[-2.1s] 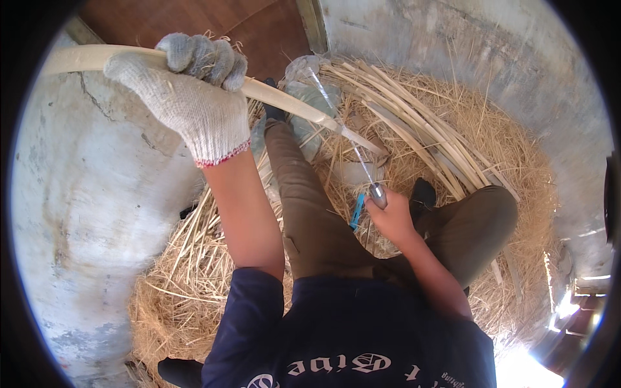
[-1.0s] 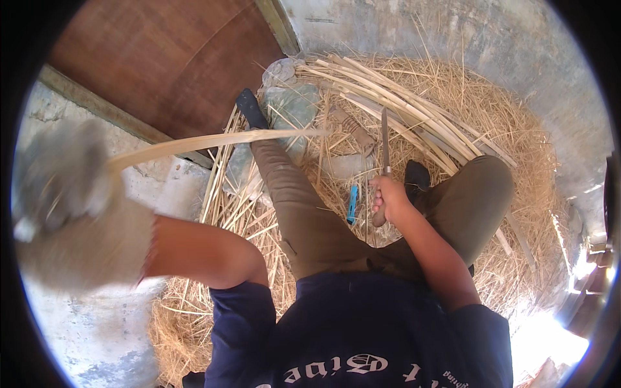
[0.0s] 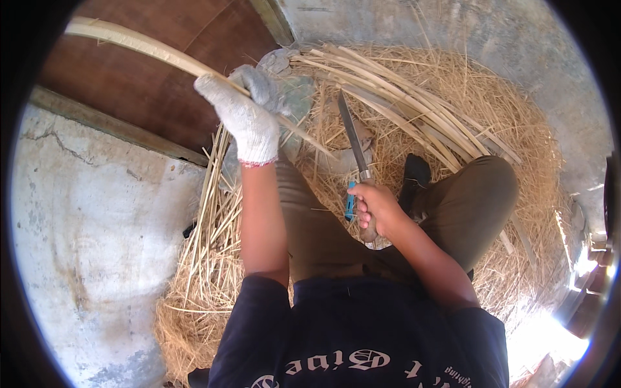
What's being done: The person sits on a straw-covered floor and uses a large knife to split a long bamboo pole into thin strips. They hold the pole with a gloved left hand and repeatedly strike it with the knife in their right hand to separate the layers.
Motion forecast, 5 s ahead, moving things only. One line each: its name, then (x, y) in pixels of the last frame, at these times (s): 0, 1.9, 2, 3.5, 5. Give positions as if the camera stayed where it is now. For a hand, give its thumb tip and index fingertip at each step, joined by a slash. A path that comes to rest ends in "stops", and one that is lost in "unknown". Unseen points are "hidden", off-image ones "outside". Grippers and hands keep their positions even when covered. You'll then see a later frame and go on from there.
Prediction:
long flat bamboo strip: (228, 84) (235, 71) (242, 68) (241, 74) (240, 77)
large knife with wooden handle: (359, 158) (344, 162) (352, 155) (351, 150) (345, 165)
left hand: (190, 86)/(252, 100) (199, 52)/(244, 66) (201, 50)/(246, 65) (207, 53)/(245, 67) (203, 59)/(245, 67)
right hand: (352, 191)/(361, 195) (346, 201)/(358, 210) (346, 201)/(356, 209) (346, 204)/(357, 208) (345, 211)/(354, 211)

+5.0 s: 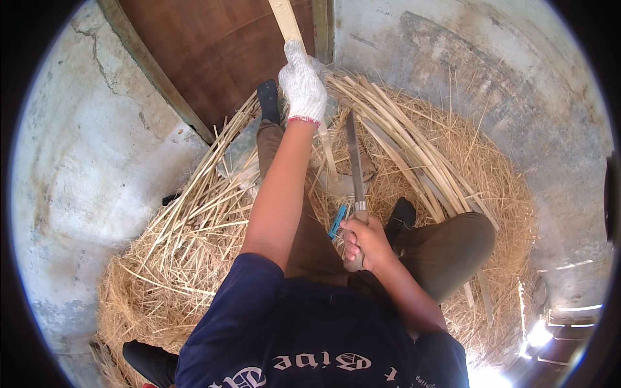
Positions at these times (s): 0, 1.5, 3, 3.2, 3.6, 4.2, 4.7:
long flat bamboo strip: (305, 73) (310, 74) (293, 61) (292, 60) (298, 58) (286, 62) (275, 64)
left hand: (283, 42)/(311, 67) (294, 41)/(317, 70) (282, 53)/(309, 73) (280, 55)/(307, 72) (287, 54)/(313, 74) (277, 62)/(306, 75) (268, 64)/(297, 78)
right hand: (344, 224)/(351, 227) (345, 228)/(352, 231) (336, 230)/(343, 233) (337, 228)/(344, 235) (331, 234)/(339, 240) (336, 231)/(345, 237) (336, 230)/(344, 235)

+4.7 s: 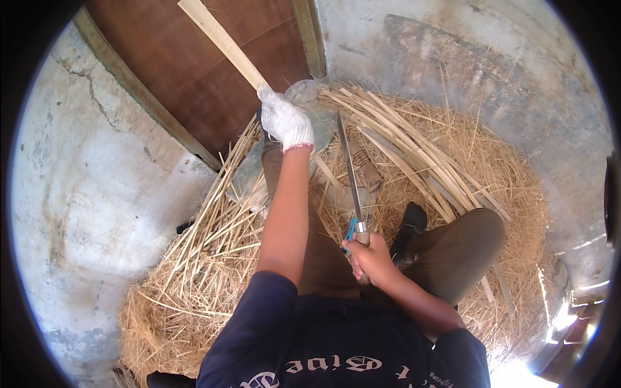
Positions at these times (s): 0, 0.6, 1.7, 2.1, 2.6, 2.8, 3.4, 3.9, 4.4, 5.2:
long flat bamboo strip: (264, 90) (280, 85) (263, 95) (269, 91) (259, 96) (253, 100) (234, 118) (238, 113) (249, 116) (214, 143)
large knife with wooden handle: (354, 194) (352, 208) (341, 207) (342, 204) (342, 201) (343, 201) (360, 172) (355, 170) (343, 172) (347, 174)
left hand: (257, 91)/(287, 100) (269, 81)/(295, 96) (255, 95)/(279, 103) (259, 92)/(284, 103) (250, 98)/(277, 105) (246, 100)/(271, 108) (219, 117)/(250, 123) (227, 112)/(253, 122) (255, 106)/(271, 112) (261, 122)/(264, 113)
right hand: (345, 245)/(354, 248) (347, 244)/(356, 248) (341, 247)/(352, 254) (341, 247)/(350, 255) (345, 247)/(353, 252) (343, 247)/(354, 253) (361, 257)/(376, 261) (362, 288)/(381, 284) (359, 286)/(376, 279) (359, 285)/(377, 278)

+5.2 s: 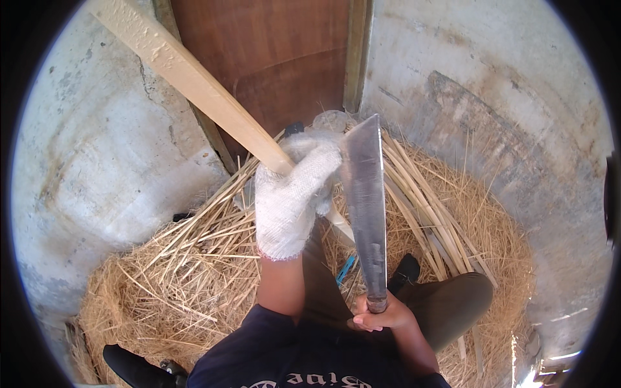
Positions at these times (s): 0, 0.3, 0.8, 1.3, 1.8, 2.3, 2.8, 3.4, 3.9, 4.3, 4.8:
long flat bamboo strip: (274, 158) (259, 160) (298, 144) (296, 143) (321, 134) (323, 132) (330, 134) (338, 133) (326, 130) (329, 130) (337, 128)
large knife with wooden handle: (369, 218) (369, 218) (378, 215) (357, 242) (360, 250) (362, 246) (369, 240) (359, 246) (359, 245) (358, 247) (380, 242)
left hand: (329, 156)/(330, 147) (298, 147)/(312, 148) (319, 140)/(326, 144) (299, 137)/(319, 156) (324, 115)/(334, 127) (329, 113)/(339, 124) (338, 116)/(345, 132) (347, 120)/(352, 128) (333, 117)/(341, 127) (336, 116)/(344, 132) (342, 112)/(351, 128)
right hand: (355, 321)/(373, 318) (356, 322)/(374, 318) (359, 316)/(376, 314) (352, 286)/(358, 290) (355, 285)/(364, 297) (352, 284)/(357, 290) (352, 281)/(356, 286) (347, 282)/(352, 287) (349, 283)/(353, 289) (348, 283)/(352, 290) (364, 276)/(371, 282)

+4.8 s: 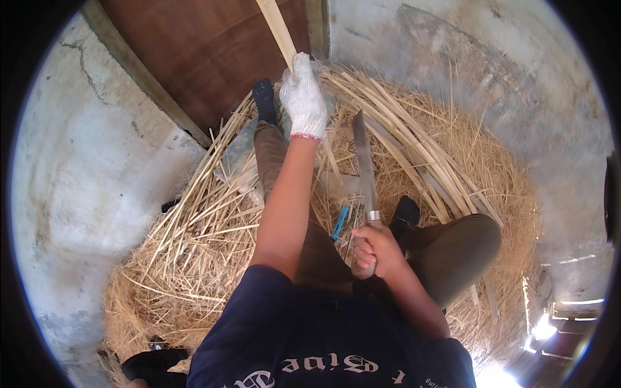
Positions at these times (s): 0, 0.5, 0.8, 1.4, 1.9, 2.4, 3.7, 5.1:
long flat bamboo strip: (296, 73) (281, 70) (285, 67) (306, 64) (301, 71) (292, 83) (307, 76) (288, 77)
large knife with wooden handle: (369, 189) (409, 148) (404, 149) (401, 153) (404, 144) (350, 203) (366, 195) (366, 213)
left hand: (298, 54)/(313, 69) (286, 61)/(298, 73) (294, 62)/(307, 72) (315, 66)/(328, 79) (311, 69)/(321, 78) (293, 63)/(306, 91) (308, 66)/(319, 90) (289, 68)/(302, 90)
right hand: (357, 230)/(366, 235) (378, 269)/(391, 268) (375, 274)/(389, 272) (375, 279)/(389, 275) (372, 262)/(386, 264) (342, 238)/(352, 248) (349, 232)/(358, 243) (369, 232)/(367, 244)

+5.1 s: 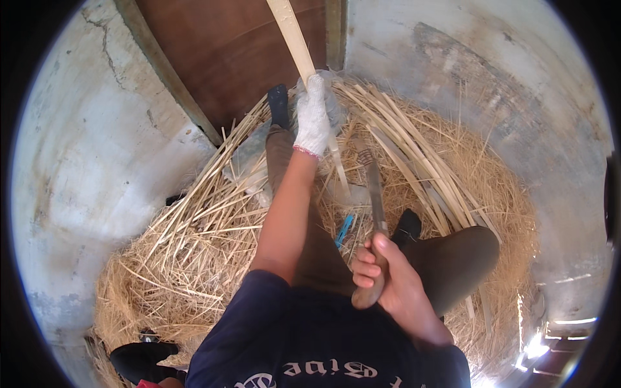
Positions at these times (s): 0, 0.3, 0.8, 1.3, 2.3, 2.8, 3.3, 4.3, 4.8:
long flat bamboo strip: (310, 83) (308, 93) (321, 108) (321, 84) (339, 82) (323, 70) (335, 77) (342, 73) (345, 71)
large knife with wooden handle: (377, 218) (376, 228) (440, 218) (458, 207) (372, 205) (370, 196) (379, 194) (371, 202) (360, 206)
left hand: (312, 75)/(323, 97) (299, 74)/(315, 98) (315, 68)/(325, 96) (327, 79)/(339, 99) (338, 64)/(342, 95) (323, 65)/(333, 97) (333, 59)/(340, 92) (341, 52)/(343, 90) (343, 53)/(344, 90)
right hand: (380, 236)/(375, 248) (432, 307)/(363, 265) (477, 271)/(431, 254) (430, 229)/(429, 232) (354, 242)/(359, 249) (350, 241)/(359, 251) (357, 237)/(362, 249) (352, 237)/(358, 250) (350, 240)/(357, 250)

